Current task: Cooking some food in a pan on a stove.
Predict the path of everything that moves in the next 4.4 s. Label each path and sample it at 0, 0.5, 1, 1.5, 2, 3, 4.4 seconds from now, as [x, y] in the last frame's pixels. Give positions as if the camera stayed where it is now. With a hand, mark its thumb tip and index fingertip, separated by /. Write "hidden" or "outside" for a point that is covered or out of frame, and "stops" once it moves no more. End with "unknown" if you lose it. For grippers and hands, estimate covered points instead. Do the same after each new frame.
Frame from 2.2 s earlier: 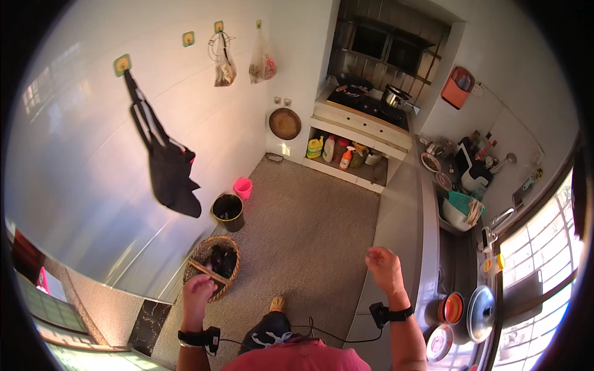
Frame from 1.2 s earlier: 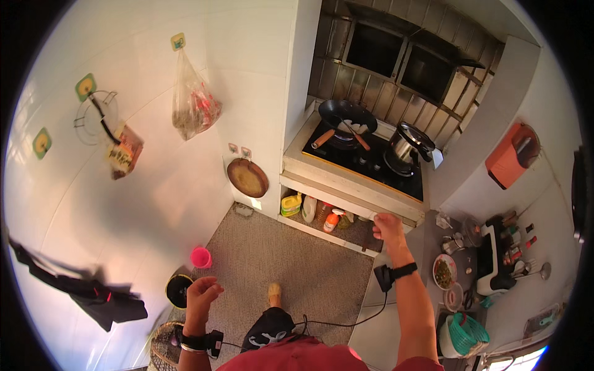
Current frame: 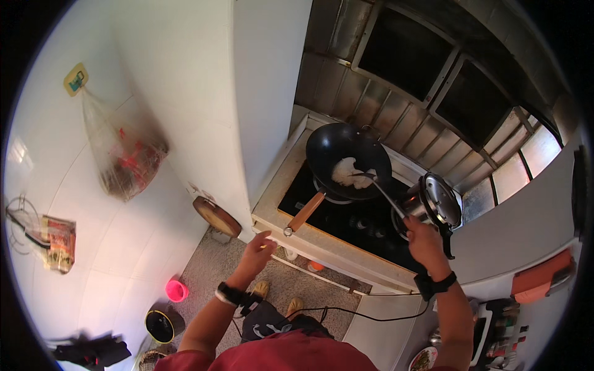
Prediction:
metal spatula with wooden handle: [387, 198] [369, 185] [368, 197] [374, 192] [376, 193] [358, 179] [373, 171]
clumps of white rice: [352, 173] [344, 162] [339, 161] [336, 164] [332, 162] [335, 162] [336, 167]
left hand: [274, 244]/[271, 235] [295, 230]/[295, 220] [295, 230]/[298, 224] [268, 232]/[270, 227] [250, 237]/[252, 231] [285, 225]/[283, 218] [311, 225]/[301, 228]
right hand: [408, 232]/[407, 223] [390, 218]/[387, 207] [379, 234]/[382, 217] [391, 225]/[392, 216] [399, 226]/[397, 212] [369, 202]/[371, 197] [399, 195]/[398, 192]

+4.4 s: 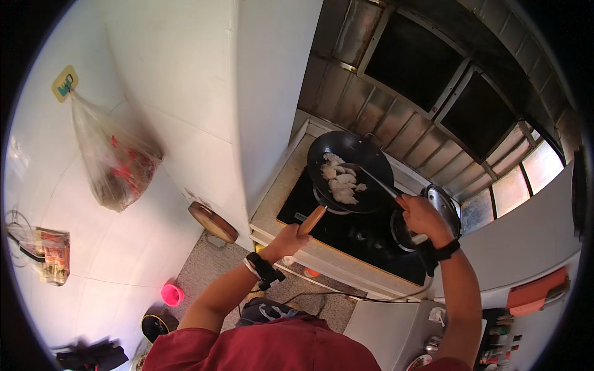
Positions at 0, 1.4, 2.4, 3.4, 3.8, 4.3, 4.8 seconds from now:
metal spatula with wooden handle: [377, 182] [363, 185] [370, 206] [373, 193] [378, 176] [373, 179] [374, 180]
right hand: [404, 210]/[402, 206] [375, 210]/[375, 200] [401, 237]/[396, 229] [393, 225]/[390, 210] [401, 210]/[399, 201] [397, 211]/[395, 208] [397, 209]/[396, 203]

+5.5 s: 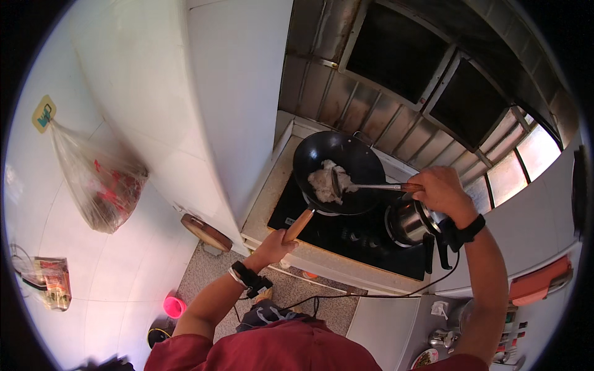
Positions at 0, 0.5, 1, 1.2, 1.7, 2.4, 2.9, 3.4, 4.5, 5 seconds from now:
metal spatula with wooden handle: [375, 186] [352, 186] [378, 181] [371, 202] [365, 204] [363, 197] [356, 195] [356, 189] [368, 177] [359, 189]
right hand: [415, 192]/[412, 188] [380, 191]/[372, 189] [402, 205]/[404, 204] [390, 221]/[392, 220] [384, 230]/[382, 226] [386, 223]/[383, 220] [377, 221]/[375, 216] [375, 213]/[373, 208] [392, 179]/[393, 178] [388, 195]/[379, 190]

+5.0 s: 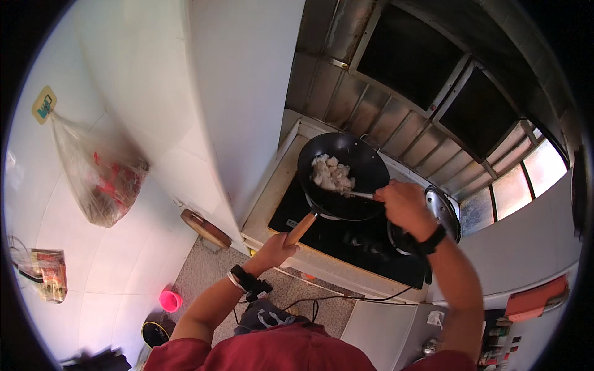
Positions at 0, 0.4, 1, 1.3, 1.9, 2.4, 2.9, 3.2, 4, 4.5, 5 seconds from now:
metal spatula with wooden handle: [363, 195] [389, 186] [378, 182] [370, 182] [377, 195] [370, 187] [382, 182] [378, 190] [376, 171] [374, 171] [375, 166]
clumps of white rice: [331, 174] [350, 179] [343, 174] [347, 172] [345, 172] [345, 175] [343, 174] [343, 173] [345, 172] [344, 178] [344, 179]
right hand: [392, 202]/[383, 196] [419, 203]/[416, 194] [400, 158]/[397, 164] [393, 166]/[392, 172] [396, 166]/[395, 174] [397, 162]/[395, 170] [399, 157]/[397, 165] [398, 166]/[397, 175] [395, 144]/[395, 151] [397, 138]/[395, 144] [398, 141]/[394, 150]

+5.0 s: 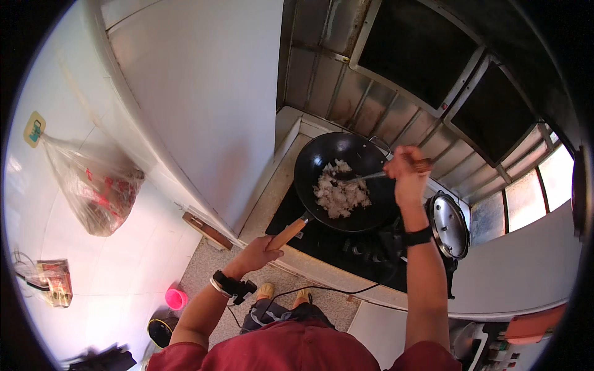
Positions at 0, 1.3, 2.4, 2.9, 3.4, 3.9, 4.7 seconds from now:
metal spatula with wooden handle: [375, 175] [380, 190] [379, 190] [387, 197] [368, 186] [365, 186] [369, 180]
right hand: [402, 147]/[398, 157] [402, 161]/[401, 169] [401, 160]/[400, 168] [410, 162]/[408, 170] [393, 155]/[393, 165] [393, 156]/[391, 165] [396, 150]/[392, 157]

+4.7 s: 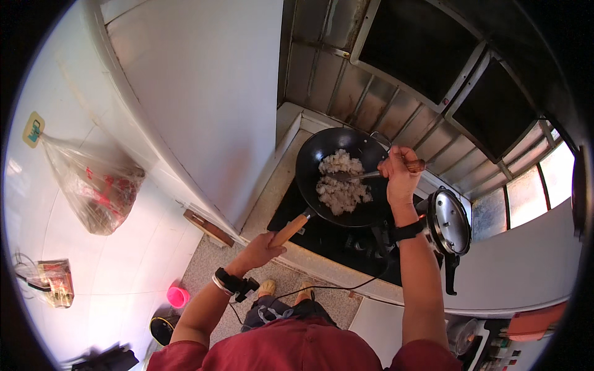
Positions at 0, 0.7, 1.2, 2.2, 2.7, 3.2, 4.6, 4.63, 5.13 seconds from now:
metal spatula with wooden handle: [370, 174] [379, 169] [401, 205] [369, 162] [376, 194] [378, 195] [369, 191] [373, 190] [379, 170]
clumps of white rice: [343, 183] [341, 186] [340, 188] [331, 169] [337, 183] [339, 181] [338, 178] [339, 177] [338, 184]
right hand: [397, 144]/[393, 152] [397, 139]/[395, 148] [424, 161]/[423, 171] [380, 149]/[380, 156] [410, 158]/[406, 168] [405, 168]/[403, 175] [400, 160]/[399, 169] [401, 158]/[401, 167] [408, 135]/[405, 143]

